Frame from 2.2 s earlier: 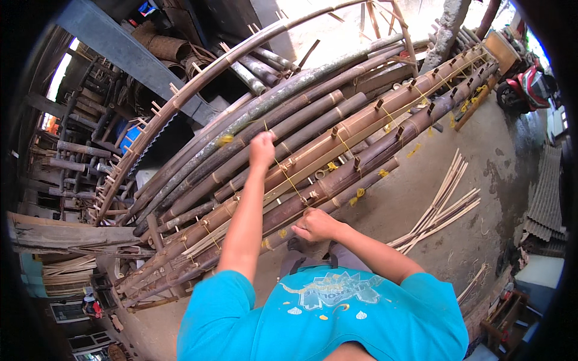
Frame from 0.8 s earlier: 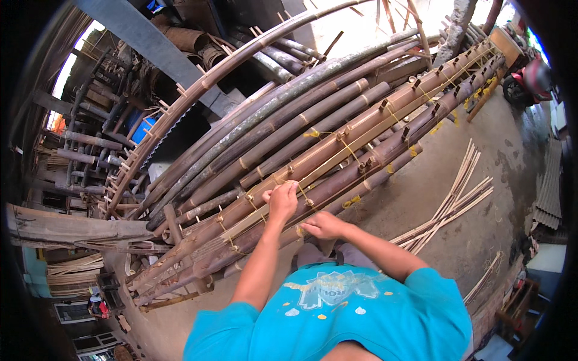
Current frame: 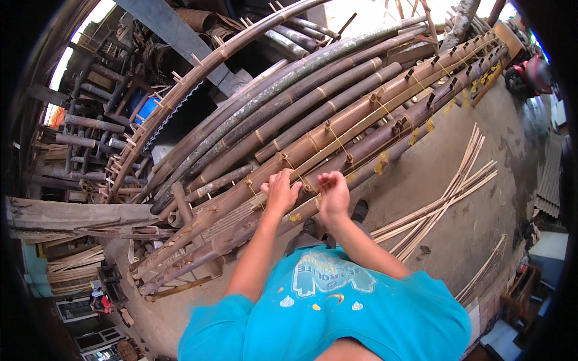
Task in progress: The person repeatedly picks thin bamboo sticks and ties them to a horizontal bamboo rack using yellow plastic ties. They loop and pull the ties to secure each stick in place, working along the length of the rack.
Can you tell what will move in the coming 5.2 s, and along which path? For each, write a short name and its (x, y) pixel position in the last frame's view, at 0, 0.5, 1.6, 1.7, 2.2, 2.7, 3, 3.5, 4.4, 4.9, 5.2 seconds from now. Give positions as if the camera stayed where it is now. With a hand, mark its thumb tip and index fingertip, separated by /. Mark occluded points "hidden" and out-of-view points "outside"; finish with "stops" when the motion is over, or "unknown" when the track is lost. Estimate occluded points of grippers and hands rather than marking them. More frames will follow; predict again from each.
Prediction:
long thin dark bamboo strip: hidden hidden hidden hidden hidden hidden hidden (449, 213) (454, 201) (523, 162) (532, 126)
yellow plastic tie: (299, 177) (274, 163) (297, 171) (297, 171) (297, 171) (297, 171) hidden hidden hidden hidden hidden
yellow plastic tie: (256, 194) (256, 194) (256, 194) (256, 194) (247, 189) (265, 208) (258, 201) hidden hidden hidden hidden
left hand: (296, 181)/(290, 173) (292, 171)/(294, 171) (253, 147)/(250, 146) (247, 174)/(244, 171) (261, 192)/(263, 191) (253, 185)/(258, 187) (249, 156)/(247, 158) (391, 157)/(391, 153) (417, 238)/(416, 233) (435, 191)/(433, 186) (390, 186)/(383, 185)
right hand: (325, 177)/(320, 182) (247, 157)/(242, 151) (291, 228)/(290, 221) (279, 233)/(277, 230) (226, 176)/(242, 172) (261, 241)/(272, 242) (269, 239)/(276, 239) (406, 213)/(403, 215) (437, 207)/(437, 209) (517, 165)/(516, 165) (538, 123)/(536, 119)

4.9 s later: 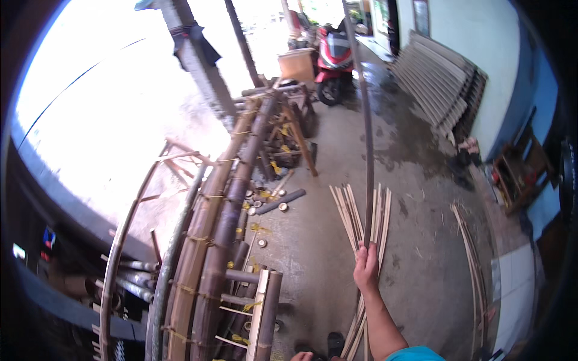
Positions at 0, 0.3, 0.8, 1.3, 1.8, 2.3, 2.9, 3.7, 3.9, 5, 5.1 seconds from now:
long thin dark bamboo strip: (368, 230) (292, 244) outside outside outside (180, 313) (163, 305) (187, 221) (178, 211) (204, 136) (208, 127)
left hand: (311, 352)/(307, 347) outside unknown
right hand: (363, 250)/(362, 247) (287, 238)/(278, 236) (221, 221)/(223, 242) (166, 249)/(167, 267) (138, 246)/(140, 247) (157, 251)/(159, 257) (158, 226)/(152, 205) (219, 126)/(210, 134) (195, 130)/(190, 119) (224, 106)/(222, 102) (225, 108)/(223, 105)

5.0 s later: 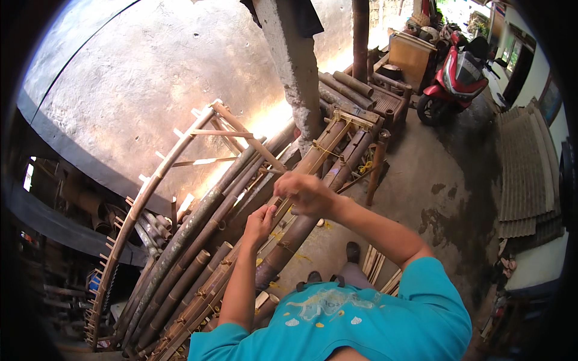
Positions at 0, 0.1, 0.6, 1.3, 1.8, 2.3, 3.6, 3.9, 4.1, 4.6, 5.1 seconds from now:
long thin dark bamboo strip: (233, 260) (238, 256) (248, 251) (246, 246) (245, 245) (248, 243) (284, 207) (272, 212) (274, 211) (218, 299) (218, 299)
yellow plastic tie: (327, 151) (327, 151) (327, 151) (327, 151) (343, 109) (336, 139) (329, 150) stops
yellow plastic tie: (350, 124) (350, 124) (350, 124) (350, 124) (350, 124) (350, 124) (362, 118) (326, 131) (333, 105) (348, 126) (353, 122)
left hand: (274, 207)/(272, 218) (276, 204)/(274, 214) (288, 197)/(285, 198) (314, 171)/(311, 171) (323, 165)/(318, 162) (322, 161)/(320, 161) (345, 139)/(341, 138) (343, 138)/(342, 141) (345, 135)/(344, 138) (315, 112)/(316, 116) (278, 188)/(271, 186)
right hand: (285, 192)/(283, 189) (286, 198)/(282, 197) (320, 144)/(323, 143) (352, 181)/(352, 188) (324, 140)/(321, 146) (336, 160)/(346, 168) (382, 128)/(378, 127) (310, 119)/(314, 123) (333, 107)/(337, 119) (371, 159)/(376, 163) (343, 202)/(342, 204)

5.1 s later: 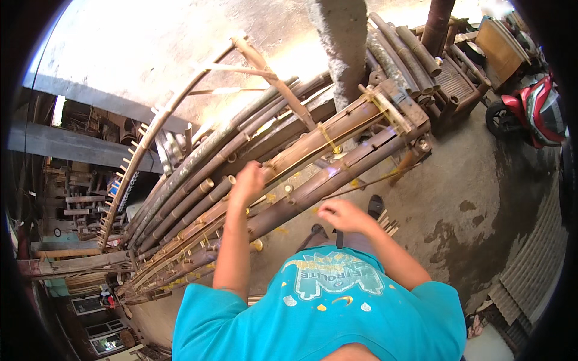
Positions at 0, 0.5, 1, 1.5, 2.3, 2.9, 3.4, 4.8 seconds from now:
long thin dark bamboo strip: (191, 244) (188, 247) (187, 246) (187, 246) (185, 249) (170, 258) (179, 253) (196, 240)
yellow plastic tie: (274, 180) (245, 178) (282, 187) (279, 183) stops
yellow plastic tie: hidden hidden hidden hidden (206, 241) (206, 241) (204, 223) (217, 226)
left hand: (264, 166)/(259, 159) (282, 179)/(282, 175) (269, 154)/(275, 157) (232, 186)/(234, 184) (236, 202)/(241, 201) (205, 211)/(205, 206) (212, 227)/(216, 224) (191, 244)/(195, 240)
right hand: (326, 211)/(326, 211) (241, 165)/(253, 162) (285, 225)/(297, 230) (261, 244)/(259, 240) (246, 256)/(257, 258) (231, 263)/(231, 259) (185, 208)/(198, 206) (171, 227)/(183, 224)

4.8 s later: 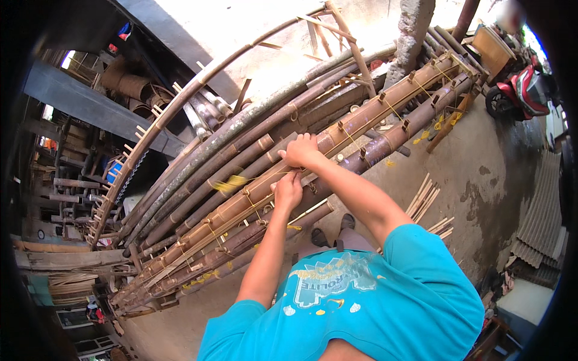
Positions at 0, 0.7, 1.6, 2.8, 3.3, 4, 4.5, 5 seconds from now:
long thin dark bamboo strip: (253, 208) (252, 214) (235, 222) stops
yellow plastic tie: (350, 137) (328, 163) (295, 135) (283, 135) (290, 115) (344, 180) (320, 173) (318, 171)
yellow plastic tie: (287, 170) (307, 190) (269, 158) (251, 211) stops
left hand: (297, 174)/(298, 173) (297, 177)/(297, 178) (224, 151)/(229, 151) (180, 270)/(174, 269) (185, 237)/(180, 229) (320, 178)/(333, 165) (312, 174)/(324, 176) (300, 176)/(294, 185)
right hand: (271, 148)/(285, 148) (309, 226)/(326, 230) (293, 129)/(292, 136) (291, 132)/(287, 137) (296, 134)/(293, 138) (333, 205)/(327, 215) (350, 172)/(341, 181) (331, 179)/(327, 183)

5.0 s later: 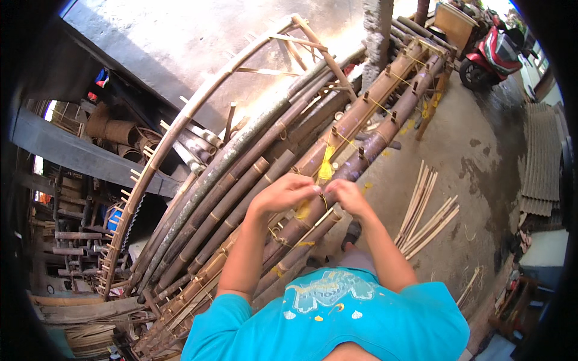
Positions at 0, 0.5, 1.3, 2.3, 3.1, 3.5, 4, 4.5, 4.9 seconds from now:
long thin dark bamboo strip: (220, 269) (220, 269) (224, 268) (229, 268) (233, 255) (216, 272) (238, 252) (244, 246) (245, 247)
yellow plastic tie: hidden hidden hidden (206, 295) (206, 295) (206, 295) (206, 295) (206, 295) (207, 276)
yellow plastic tie: (325, 176) (306, 182) stops
yellow plastic tie: (275, 235) (275, 235) (261, 215) (258, 234) stops
yellow plastic tie: (251, 248) (251, 248) (251, 248) (251, 248) (225, 239) (209, 249) (232, 261) (223, 273) (223, 273)
left hand: (311, 183)/(306, 193) (244, 183)/(233, 175) (264, 221)/(267, 219) (233, 259)/(231, 253) (232, 255)/(234, 253) (231, 255)/(234, 254) (215, 223)/(217, 222) (214, 288)/(210, 280) (211, 281)/(211, 275)
right hand: (338, 181)/(336, 187) (376, 205)/(369, 201) (236, 209)/(248, 214) (259, 271)/(251, 272) (204, 247)/(222, 232) (205, 275)/(217, 279) (263, 295)/(272, 293) (232, 302)/(229, 305) (184, 274)/(192, 266)

